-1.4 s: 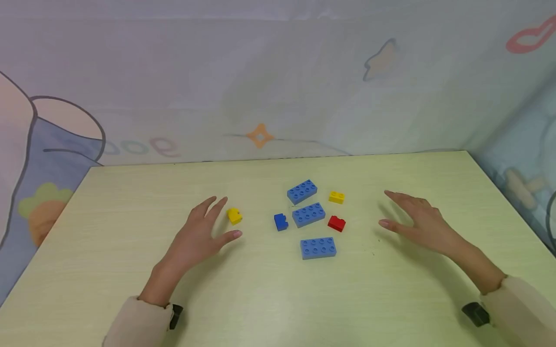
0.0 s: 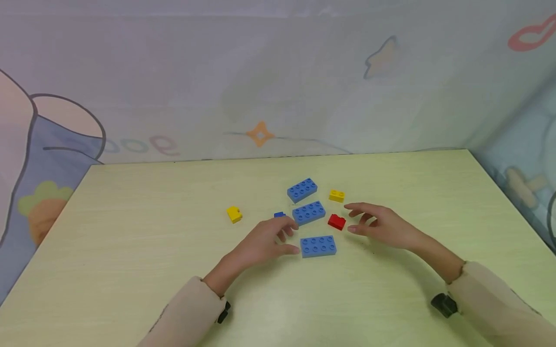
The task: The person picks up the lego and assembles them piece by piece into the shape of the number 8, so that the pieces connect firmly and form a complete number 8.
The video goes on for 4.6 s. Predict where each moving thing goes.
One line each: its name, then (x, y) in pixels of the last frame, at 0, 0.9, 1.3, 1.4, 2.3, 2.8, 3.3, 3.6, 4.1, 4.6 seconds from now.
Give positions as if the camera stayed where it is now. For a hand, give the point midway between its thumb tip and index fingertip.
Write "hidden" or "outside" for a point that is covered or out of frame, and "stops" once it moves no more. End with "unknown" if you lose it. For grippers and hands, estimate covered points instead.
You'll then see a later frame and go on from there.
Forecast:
small red brick: (337, 222) (337, 222) (335, 224) (335, 224) (336, 225) (340, 228) (337, 238) (334, 239) stops
right hand: (341, 217) (336, 217) (335, 219) (335, 218) (332, 223) (336, 226) (330, 235) (327, 236) stops

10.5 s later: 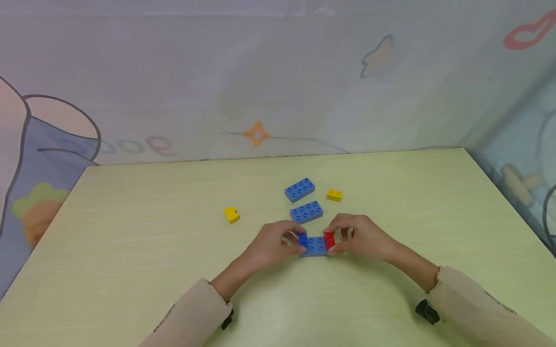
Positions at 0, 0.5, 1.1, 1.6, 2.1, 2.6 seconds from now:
right hand: (321, 239) (321, 239) (321, 239) (321, 234) (320, 213) unknown

